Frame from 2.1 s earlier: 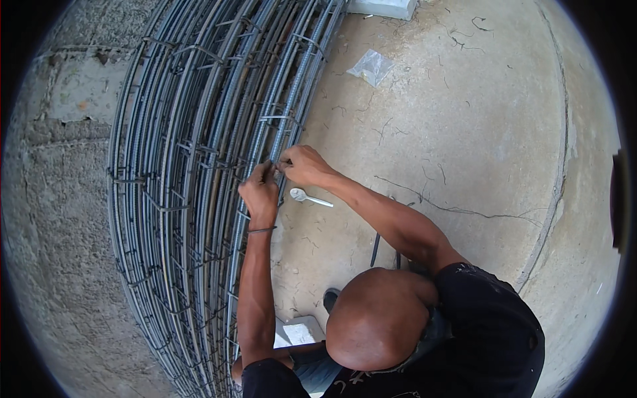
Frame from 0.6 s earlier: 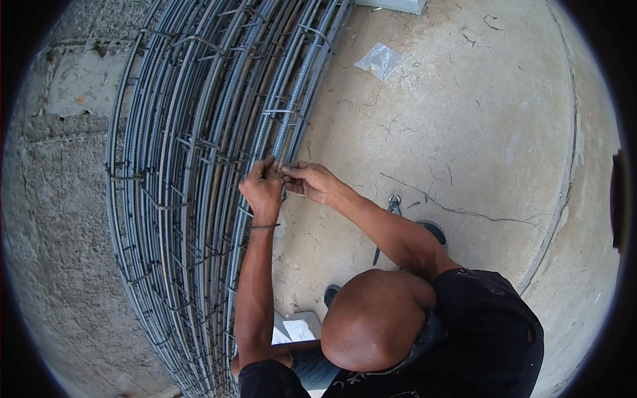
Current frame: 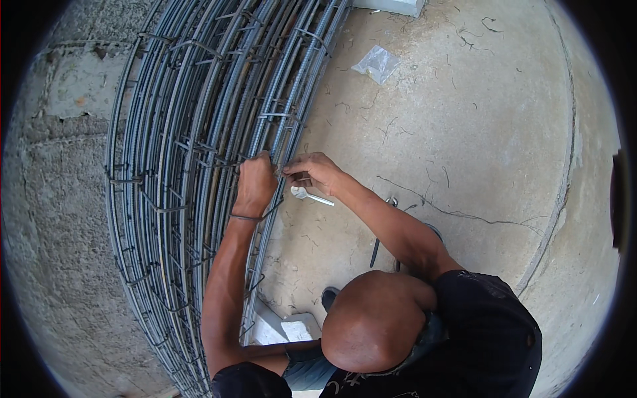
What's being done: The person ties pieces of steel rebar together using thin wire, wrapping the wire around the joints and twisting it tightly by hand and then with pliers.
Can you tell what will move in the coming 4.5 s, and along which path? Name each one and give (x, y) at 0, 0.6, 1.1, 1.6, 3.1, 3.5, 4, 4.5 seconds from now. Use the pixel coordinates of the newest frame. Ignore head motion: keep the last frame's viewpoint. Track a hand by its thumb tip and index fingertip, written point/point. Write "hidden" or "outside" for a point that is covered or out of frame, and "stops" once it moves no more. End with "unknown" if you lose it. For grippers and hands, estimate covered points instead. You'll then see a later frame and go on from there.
thin tie wire: (280, 172) (276, 175) (279, 171) (276, 170) (288, 160) (289, 162) (290, 166) (285, 169)
left hand: (270, 165)/(266, 163) (273, 169)/(264, 158) (274, 167)/(266, 161) (274, 174)/(264, 160) (282, 161)/(283, 157) (288, 163)/(285, 156) (288, 167)/(283, 162) (284, 164)/(278, 162)
right hand: (288, 169)/(288, 169) (284, 175)/(287, 175) (290, 177)/(289, 169) (285, 173)/(283, 167) (285, 152)/(277, 152) (285, 155)/(283, 148) (293, 158)/(297, 165) (288, 164)/(288, 167)

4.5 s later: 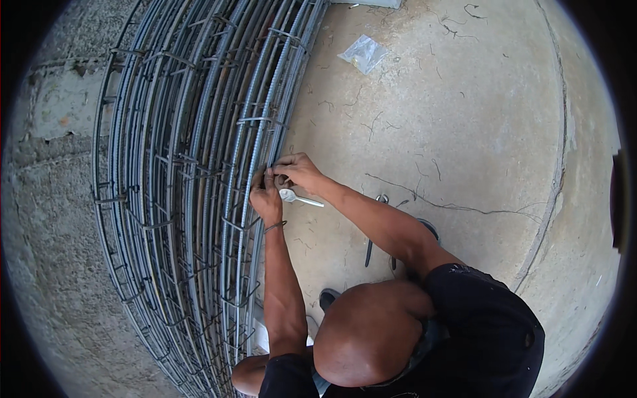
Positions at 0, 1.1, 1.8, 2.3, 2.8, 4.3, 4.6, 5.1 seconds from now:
left hand: (269, 168)/(264, 166) (265, 174)/(259, 167) (267, 176)/(258, 166) (270, 175)/(263, 166) (278, 174)/(267, 167) (270, 191)/(269, 184) (269, 189)/(269, 187) (271, 179)/(264, 175)
right hand: (273, 167)/(274, 170) (273, 180)/(264, 171) (278, 167)/(274, 155) (273, 171)/(272, 164) (281, 164)/(281, 160) (269, 161)/(272, 157) (272, 161)/(274, 158) (285, 178)/(278, 175)

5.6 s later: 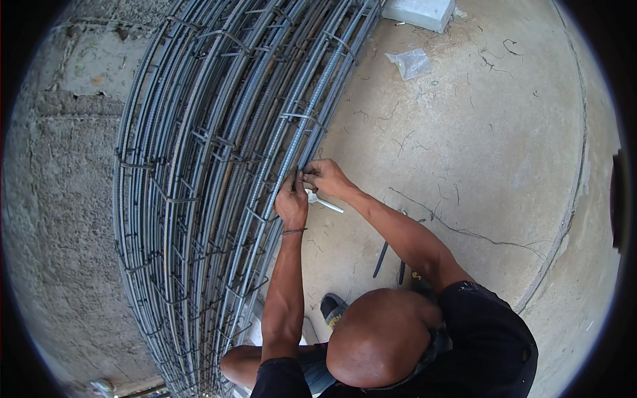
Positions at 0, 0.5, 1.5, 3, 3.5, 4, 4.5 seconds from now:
thin tie wire: (302, 175) (295, 172) hidden (292, 175) (290, 163) (302, 160) (287, 161)
left hand: (300, 173)/(293, 168) (301, 177)/(296, 176) (306, 184)/(295, 181) (287, 170)/(280, 169) (286, 167)/(278, 166) (286, 163)/(280, 147) (280, 163)/(275, 143)
right hand: (307, 178)/(305, 174) (295, 171)/(299, 168) (283, 184)/(293, 178) (300, 177)/(303, 173) (295, 155)/(296, 152) (320, 164)/(321, 161) (294, 157)/(301, 153)

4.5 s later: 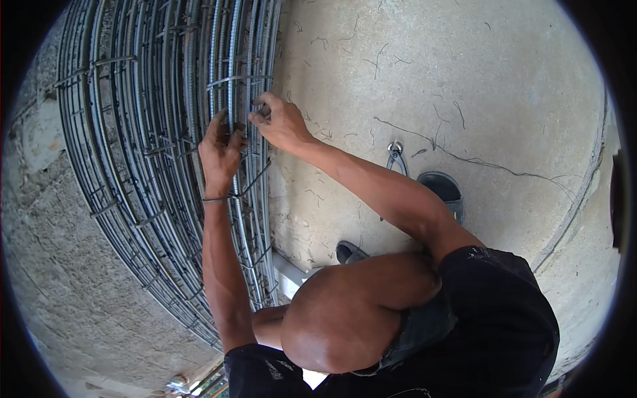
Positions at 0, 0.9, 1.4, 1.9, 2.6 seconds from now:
thin tie wire: (246, 123) (262, 128) (240, 135) (241, 135) (238, 150)
left hand: (238, 129)/(226, 111) (236, 128)/(239, 128) (243, 129)/(240, 130) (243, 129)/(239, 128) (239, 148)/(225, 139)
right hand: (252, 117)/(261, 108) (279, 117)/(281, 114) (248, 65)/(287, 55) (257, 65)/(287, 46) (321, 113)/(327, 99)

